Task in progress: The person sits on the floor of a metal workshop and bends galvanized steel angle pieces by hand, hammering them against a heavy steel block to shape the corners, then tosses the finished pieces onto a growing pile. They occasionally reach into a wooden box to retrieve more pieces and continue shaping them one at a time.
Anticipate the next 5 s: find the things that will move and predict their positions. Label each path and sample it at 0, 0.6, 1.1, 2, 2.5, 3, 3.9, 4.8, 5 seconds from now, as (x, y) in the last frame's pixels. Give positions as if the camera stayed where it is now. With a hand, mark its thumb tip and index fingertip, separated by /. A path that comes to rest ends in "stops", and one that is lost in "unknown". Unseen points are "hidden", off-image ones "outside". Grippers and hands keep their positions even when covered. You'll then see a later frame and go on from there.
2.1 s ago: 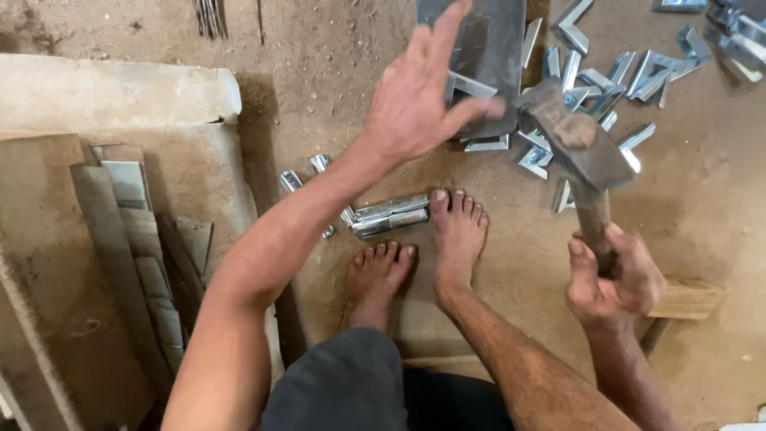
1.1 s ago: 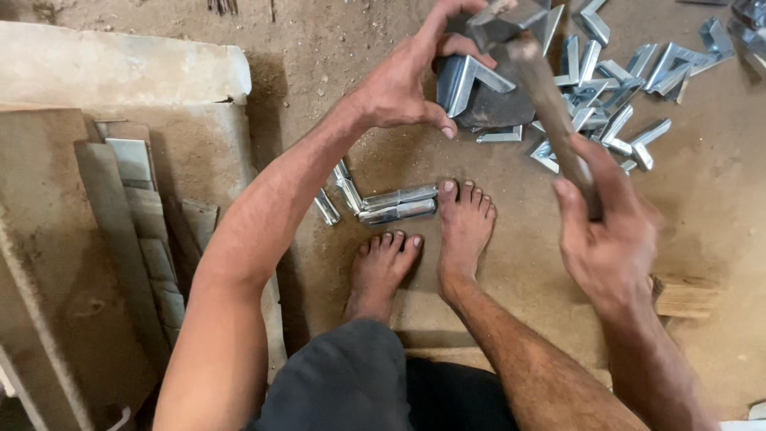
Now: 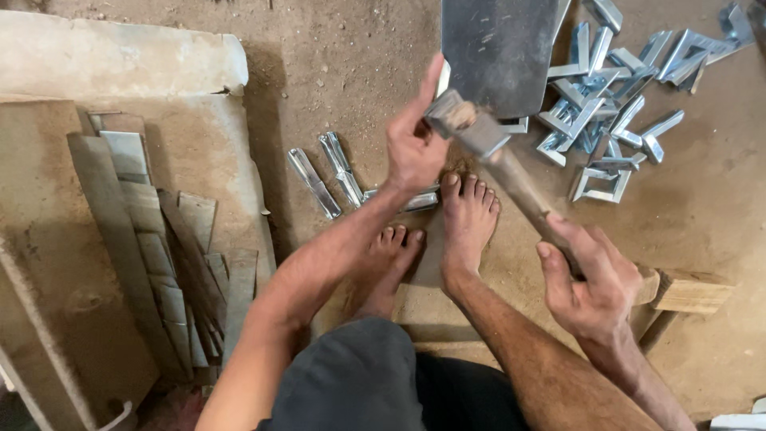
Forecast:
steel hammer with wooden handle: (503, 168) (530, 157) (482, 177) (489, 214) (501, 200) (501, 200) (501, 200) (492, 184) (486, 165)
galvanized steel angle piece: (444, 81) (436, 110) (445, 102) hidden hidden hidden hidden hidden hidden
galvanized steel angle piece: (408, 188) (408, 188) (408, 188) (405, 193) (427, 216) (464, 197) (481, 232) (439, 112) (441, 117)
left hand: (444, 118)/(433, 65) (442, 140)/(427, 85) (466, 144)/(442, 65) (393, 219)/(394, 189) (427, 231)/(439, 198) (461, 170)/(471, 163) (468, 264)/(491, 205) (443, 141)/(436, 73) (442, 141)/(433, 72)
right hand: (543, 237)/(559, 212) (552, 222)/(561, 197) (528, 231)/(536, 213) (498, 257)/(501, 245) (442, 229)/(450, 196) (470, 227)/(485, 204) (485, 252)/(466, 253) (520, 241)/(539, 220) (517, 230)/(531, 205)

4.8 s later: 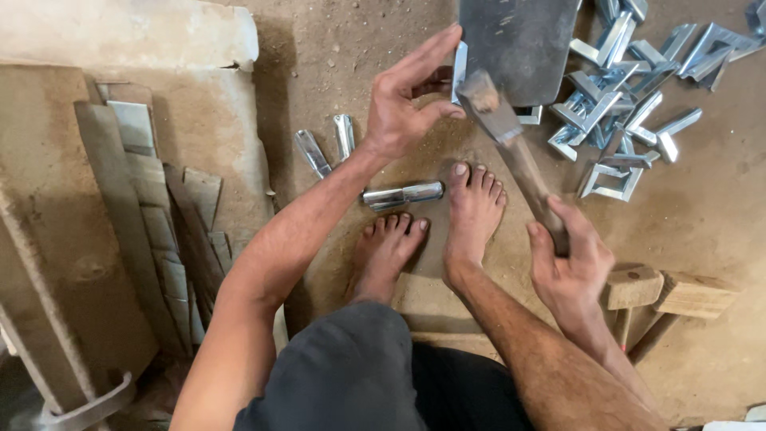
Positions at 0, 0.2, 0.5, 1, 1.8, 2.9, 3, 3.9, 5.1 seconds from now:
steel hammer with wooden handle: (517, 153) (511, 134) (512, 136) (521, 137) (627, 139) (588, 71) (591, 80) (611, 136) (598, 77)
galvanized steel angle piece: (460, 78) (461, 84) (460, 84) (461, 82) (509, 80) (506, 40) (506, 38) (489, 56) (502, 42)
left hand: (459, 114)/(458, 35) (458, 113)/(455, 34) (459, 112)/(461, 35) (460, 109)/(462, 25) (520, 125)/(532, 41) (482, 124)/outside (481, 126)/outside (540, 32)/outside (478, 117)/outside
right hand: (535, 222)/(558, 200) (532, 210)/(549, 184) (531, 208)/(546, 185) (544, 203)/(557, 180) (618, 246)/(663, 205) (586, 168)/(615, 134) (588, 169)/(616, 141) (602, 198)/(632, 179) (590, 174)/(619, 131)

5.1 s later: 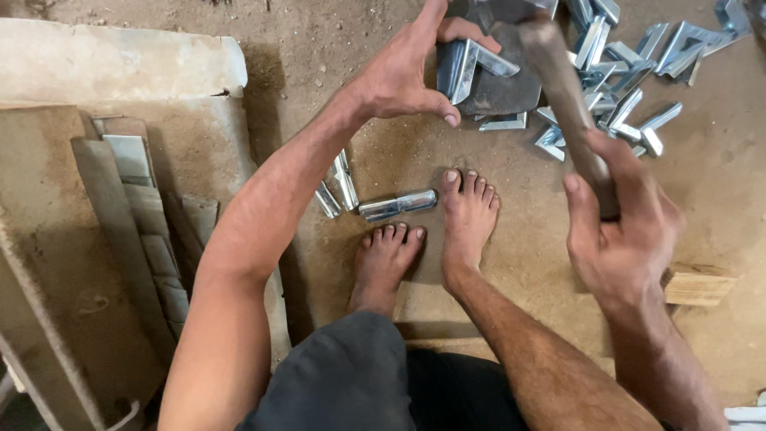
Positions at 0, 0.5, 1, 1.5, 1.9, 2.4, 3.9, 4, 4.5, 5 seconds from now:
steel hammer with wooden handle: (563, 90) (548, 91) (514, 156) (480, 152) (552, 157) (512, 176) (507, 191) stops
galvanized steel angle piece: (472, 62) (469, 64) (441, 108) (440, 90) (419, 124) (434, 95) hidden hidden hidden hidden
galvanized steel angle piece: (399, 205) (399, 205) (399, 205) (399, 205) (399, 205) (399, 205) (411, 200) (407, 185) (471, 191) (466, 192)
left hand: (458, 130)/outside (459, 133)/(470, 9) (458, 127)/(451, 86) (467, 114)/(439, 41) (439, 148)/(431, 105) (453, 123)/(437, 58) (402, 216)/(403, 191) (400, 201)/(398, 184) (463, 161)/(474, 162) (483, 171)/(488, 176)
right hand: (566, 179)/(588, 138) (567, 176)/(589, 141) (546, 228)/(565, 198) (526, 211)/(531, 187) (565, 223)/(587, 204) (544, 239)/(561, 219) (499, 244)/(500, 231) (495, 238)/(498, 222) (472, 216)/(489, 192) (470, 221)/(482, 208)

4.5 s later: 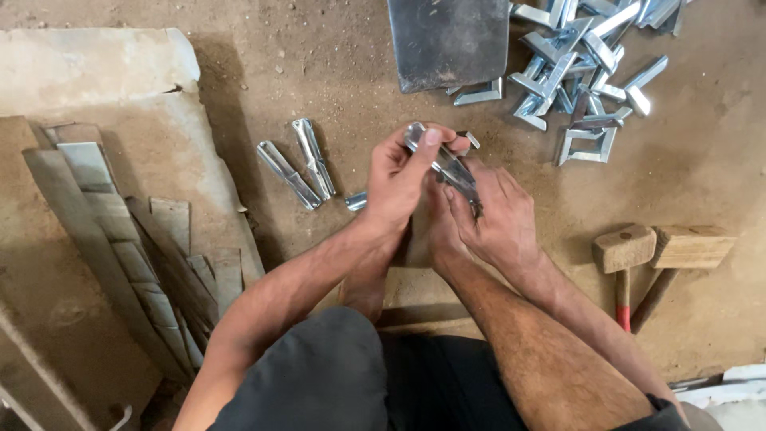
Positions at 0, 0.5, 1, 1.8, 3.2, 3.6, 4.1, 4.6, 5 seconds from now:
steel hammer with wooden handle: (466, 148) (466, 148) (466, 148) (466, 163) (518, 113) (501, 132) (506, 96) (471, 73) (459, 58)
galvanized steel angle piece: (444, 164) (440, 166) (461, 191) (395, 80) hidden (428, 105) (414, 32) (418, 39) (420, 38)
left hand: (434, 133)/(447, 133) (454, 141)/(461, 146) (455, 224)/(475, 158) (410, 111)/(364, 14) unknown
right hand: (450, 190)/(465, 163) (449, 197)/(461, 181) (465, 208)/(449, 216) (515, 218)/(536, 193) (560, 205)/(591, 167) (583, 215)/(608, 168) (571, 192)/(599, 152) (548, 161)/(570, 130) (537, 144)/(556, 113)

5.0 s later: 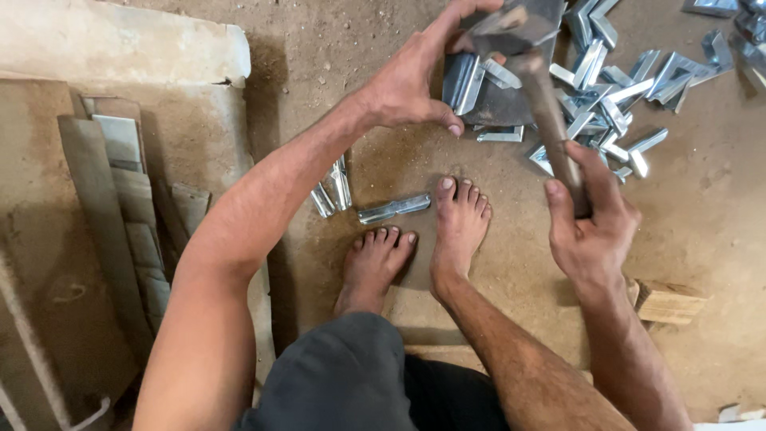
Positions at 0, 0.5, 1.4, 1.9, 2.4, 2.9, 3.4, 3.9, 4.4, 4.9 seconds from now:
steel hammer with wooden handle: (545, 108) (558, 151) (604, 178) (539, 147) (584, 121) (587, 129) (519, 170) (503, 158) (547, 173) (519, 195)
galvanized steel angle piece: (476, 78) (467, 81) (483, 72) (470, 80) (479, 75) (455, 75) (429, 120) (440, 96) (428, 125) (437, 100)
left hand: (462, 144)/(489, 4) (455, 146)/outside (488, 117)/outside (457, 146)/(483, 21) (456, 140)/(479, 18) (457, 141)/(464, 46) (453, 140)/(457, 122) (461, 127)/(442, 59) (431, 143)/(432, 103) (448, 128)/(447, 79)
right hand: (559, 189)/(583, 164) (552, 210)/(575, 189) (582, 216)/(609, 206) (536, 199)/(556, 178) (574, 197)/(595, 167) (578, 197)/(599, 172) (540, 234)/(562, 212) (529, 224)/(537, 199) (554, 236)/(575, 211) (536, 251)/(555, 234)

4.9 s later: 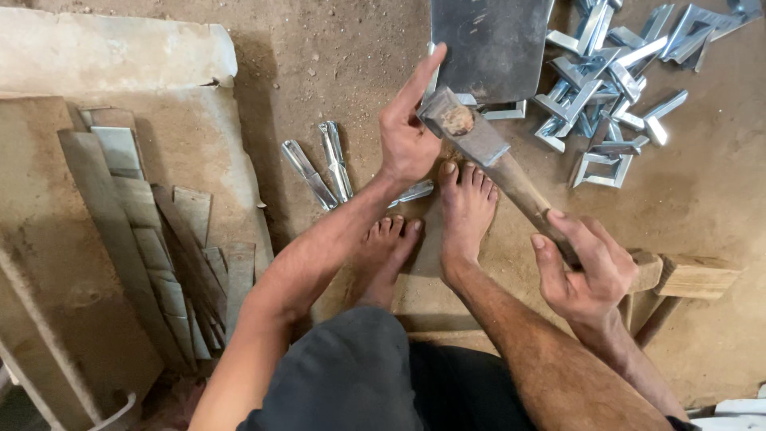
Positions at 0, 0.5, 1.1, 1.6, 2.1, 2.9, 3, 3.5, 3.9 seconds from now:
steel hammer with wooden handle: (509, 177) (488, 148) (490, 209) (517, 194) (517, 194) (517, 194) (504, 207) (492, 184) (434, 158)
galvanized steel angle piece: (432, 81) (433, 82) (569, 79) hidden hidden hidden hidden hidden hidden
galvanized steel angle piece: (410, 193) (410, 193) (435, 195) (456, 196) (476, 180) (468, 181) (449, 154) (436, 84) (432, 71)
left hand: (445, 110)/(439, 58) (459, 113)/(445, 42) (446, 183)/(441, 117) (435, 208)/(445, 155) (464, 145)/(474, 144) (461, 202)/(449, 136) (453, 175)/(429, 114) (449, 119)/(427, 41) (446, 119)/(427, 42)
right hand: (542, 232)/(561, 214) (531, 212)/(539, 186) (505, 251)/(515, 230) (452, 229)/(482, 175) (477, 208)/(491, 188) (494, 226)/(502, 202) (496, 229)/(516, 209) (523, 218)/(543, 190) (512, 197)/(526, 171)

